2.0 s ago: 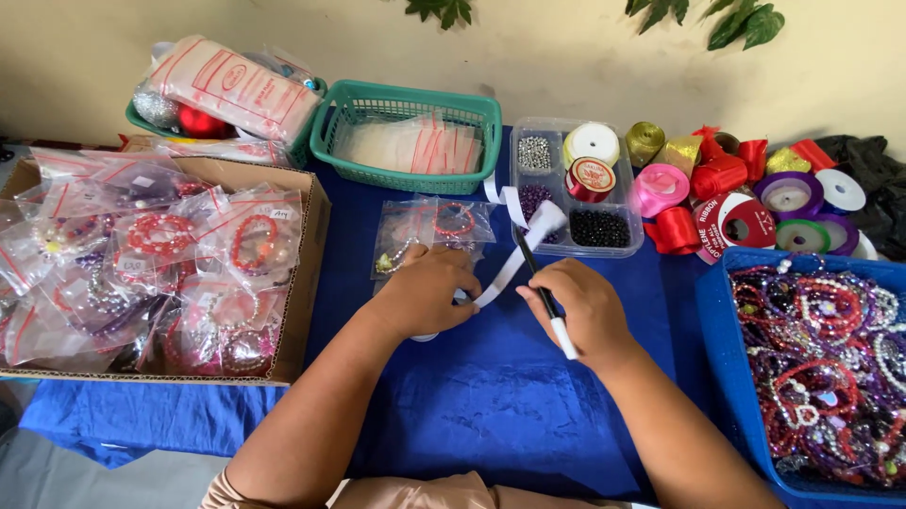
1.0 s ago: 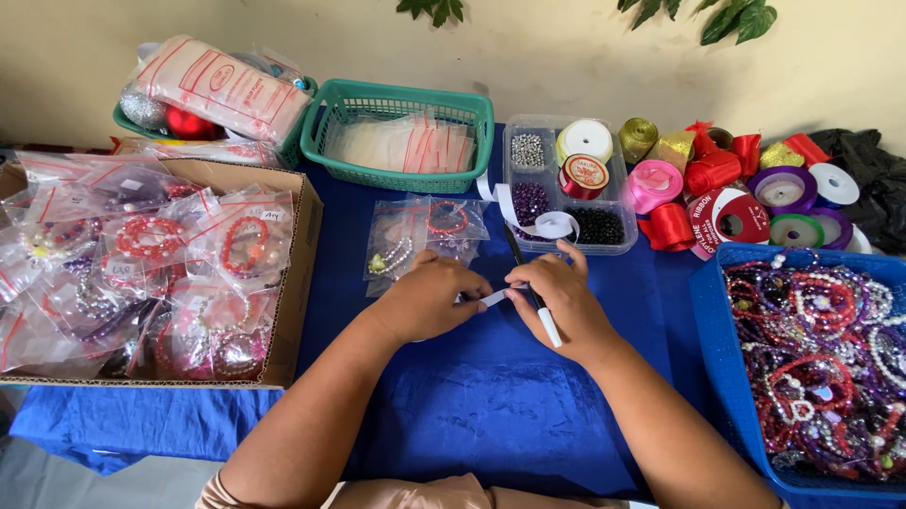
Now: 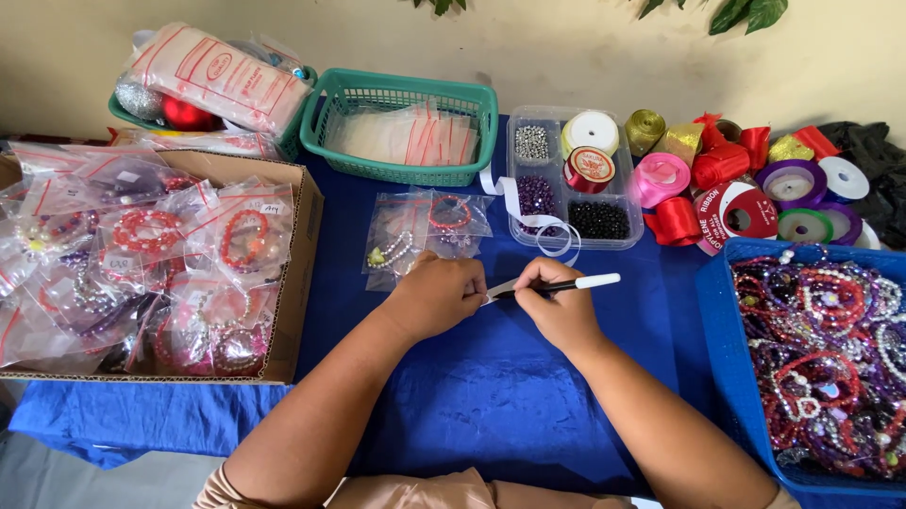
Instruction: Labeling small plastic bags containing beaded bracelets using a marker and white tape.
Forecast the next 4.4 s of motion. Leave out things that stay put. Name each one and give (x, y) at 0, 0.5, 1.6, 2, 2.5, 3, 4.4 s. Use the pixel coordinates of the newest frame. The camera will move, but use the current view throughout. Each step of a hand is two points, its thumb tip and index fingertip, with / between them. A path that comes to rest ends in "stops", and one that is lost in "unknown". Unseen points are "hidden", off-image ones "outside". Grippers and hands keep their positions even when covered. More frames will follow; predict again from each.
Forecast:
black marker with white cap: (561, 286) (558, 288) (517, 353) (504, 333) stops
roll of white label tape: (491, 294) (491, 295) (484, 289) (491, 281) (495, 283) (426, 323) (426, 323)
bagged pearl bracelet with yellow flower: (395, 243) (395, 243) (395, 243) (395, 243) (395, 243) hidden (405, 220)
small white label sticker: hidden hidden (501, 280) (505, 274) (510, 281) (538, 287) (519, 276)
left hand: (480, 302)/(476, 296) (480, 301)/(475, 295) (489, 302)/(482, 290) (490, 294)/(480, 284) (492, 293)/(502, 282) (431, 226)/(427, 212) (421, 210)/(400, 190)
right hand: (518, 288)/(522, 290) (516, 289)/(522, 289) (526, 333)/(535, 321) (509, 307)/(515, 298) (509, 289)/(519, 283) (537, 285)/(549, 293) (524, 280)/(532, 269)

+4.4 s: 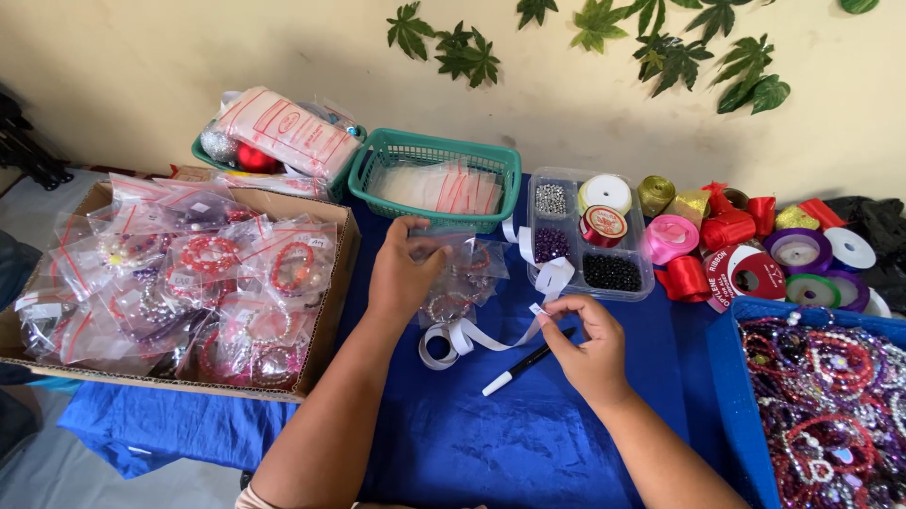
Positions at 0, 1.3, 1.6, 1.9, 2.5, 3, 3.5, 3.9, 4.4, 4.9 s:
black marker with white cap: (525, 363) (525, 363) (525, 363) (525, 363) (525, 363) (525, 363) (525, 363) (525, 363) (544, 377) (564, 375)
roll of white label tape: (443, 345) (443, 345) (443, 345) (443, 345) (443, 345) (443, 345) (443, 345) (480, 337) (471, 337) (486, 344)
bagged pearl bracelet with yellow flower: (436, 254) (503, 301) (508, 303) (508, 298) (424, 281) (280, 258) (293, 270) stops
small white label sticker: (538, 311) (529, 308) (531, 308) (527, 298) (398, 270) (289, 247) (310, 249) stops
left hand: (449, 248)/(431, 228) (521, 313)/(521, 291) (517, 313)/(518, 296) (509, 305)/(509, 286) (439, 277)/(439, 263) (274, 250)/(266, 234) (332, 257)/(316, 218) (492, 355)/(492, 323) (487, 371)/(481, 314) (487, 358)/(495, 328)
right hand: (541, 318)/(549, 308) (535, 317)/(548, 304) (541, 312)/(546, 310) (532, 322)/(542, 298) (522, 331)/(530, 309) (523, 332)/(528, 314) (537, 330)/(537, 312) (556, 358)/(541, 342) (560, 359)/(560, 348) (525, 369)/(527, 344)

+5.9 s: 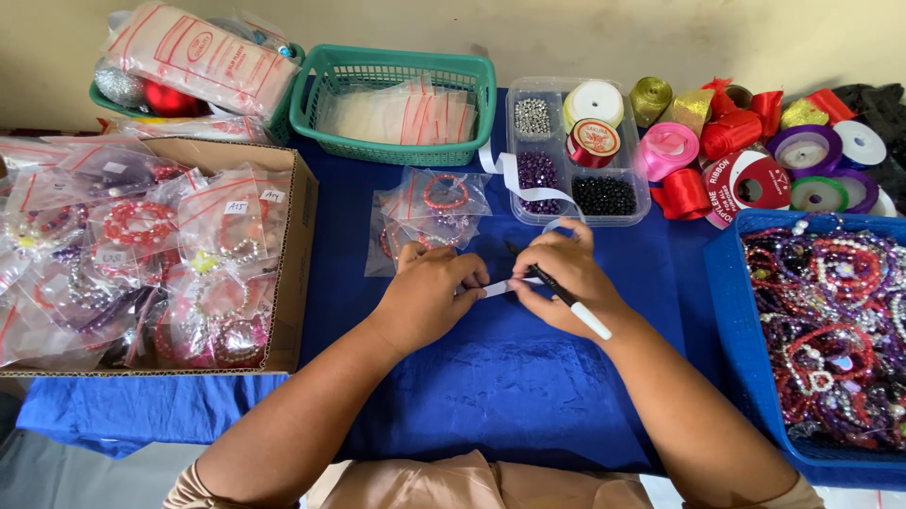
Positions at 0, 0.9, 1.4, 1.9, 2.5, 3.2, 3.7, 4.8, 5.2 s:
black marker with white cap: (563, 294) (557, 273) (556, 273) (559, 271) (552, 298) hidden hidden (515, 288) (515, 288)
small white label sticker: hidden (495, 283) (495, 284) (498, 284) (499, 277) (496, 270) (502, 274) (533, 279) (529, 274)
left hand: (479, 296)/(480, 287) (474, 288)/(476, 289) (475, 288)/(475, 289) (473, 288)/(475, 289) (480, 298)/(478, 281) (489, 284)/(484, 274) (480, 286)/(492, 275) (433, 204)/(407, 196) (434, 193)/(424, 190)
right hand: (512, 290)/(521, 277) (513, 284)/(516, 279) (509, 283)/(515, 278) (512, 277)/(519, 276) (557, 267)/(562, 254) (499, 288)/(502, 271) (507, 282)/(515, 277) (531, 288)/(543, 285) (527, 288)/(534, 267)

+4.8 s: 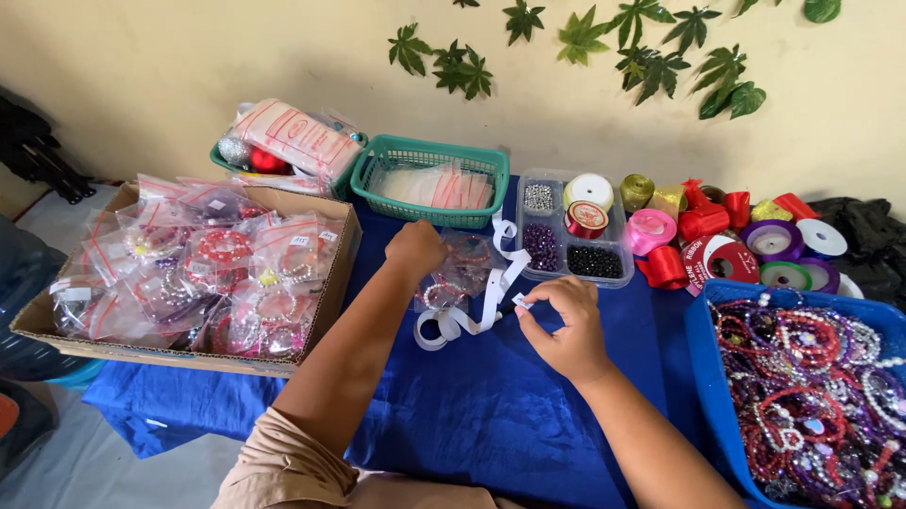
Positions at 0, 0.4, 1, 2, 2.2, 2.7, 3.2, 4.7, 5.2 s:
bagged red bead bracelet: (466, 250) (472, 242) (492, 267) (490, 283) (488, 283) (491, 286) (503, 288) (276, 243) (281, 246)
small white label sticker: (521, 301) (518, 297) (514, 285) (506, 287) (505, 287) (507, 288) (521, 278) hidden (295, 229)
left hand: (449, 248)/(428, 240) (450, 234)/(442, 232) (471, 251)/(472, 248) (498, 293)/(490, 269) (494, 292)/(487, 266) (496, 294)/(489, 265) (493, 295)/(495, 282) (281, 243)/(252, 211) (472, 304)/(472, 266)
right hand: (519, 310)/(528, 306) (517, 310)/(522, 290) (520, 289)/(524, 283) (513, 297)/(529, 266) (513, 298)/(531, 260) (508, 301)/(526, 262) (523, 291)/(545, 261) (516, 293)/(522, 283) (551, 289)/(548, 280)

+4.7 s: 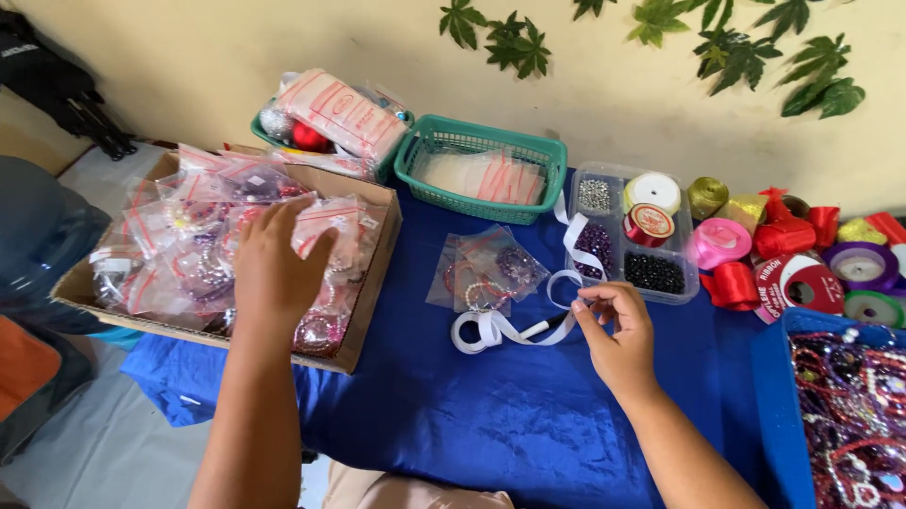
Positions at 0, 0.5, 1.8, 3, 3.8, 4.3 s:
black marker with white cap: (552, 322) (552, 322) (674, 369) (633, 360) (585, 348) (646, 355)
roll of white label tape: (474, 332) (474, 332) (540, 311) (540, 301) (540, 322) (546, 323)
left hand: (331, 234)/(303, 198) (532, 318)/(536, 277) (527, 313)/(531, 309) (525, 305)/(531, 277) (540, 335)/(543, 325) (534, 339)/(537, 333)
right hand: (575, 305)/(582, 295) (613, 303)/(611, 293) (611, 329)/(603, 318) (576, 325)/(585, 315) (583, 325)/(568, 308) (589, 310)/(587, 293)

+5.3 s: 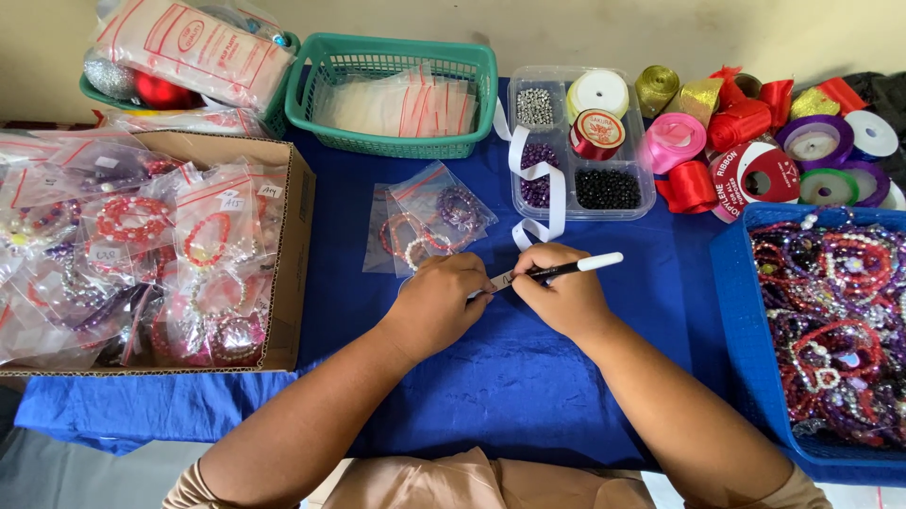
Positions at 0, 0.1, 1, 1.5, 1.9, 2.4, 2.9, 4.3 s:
black marker with white cap: (563, 269) (562, 271) (605, 276) (566, 289) (550, 328) stops
roll of white label tape: (487, 287) (487, 287) (489, 285) (474, 275) (472, 274) (468, 273) (466, 272) (427, 299)
small white label sticker: (500, 281) (500, 281) (505, 280) (501, 273) (499, 273) (507, 272) (504, 273) (549, 242)
left hand: (486, 300)/(486, 294) (486, 299)/(486, 293) (484, 299)/(483, 294) (476, 285)/(490, 253) (482, 285)/(500, 247) (493, 276)/(493, 238) (494, 273)/(496, 234) (432, 221)/(414, 191)
right hand: (517, 274)/(522, 272) (516, 275)/(519, 273) (531, 264)/(532, 260) (598, 237)/(584, 238) (519, 281)/(519, 266) (510, 285)/(511, 261) (507, 286)/(507, 262) (554, 246)/(553, 237)

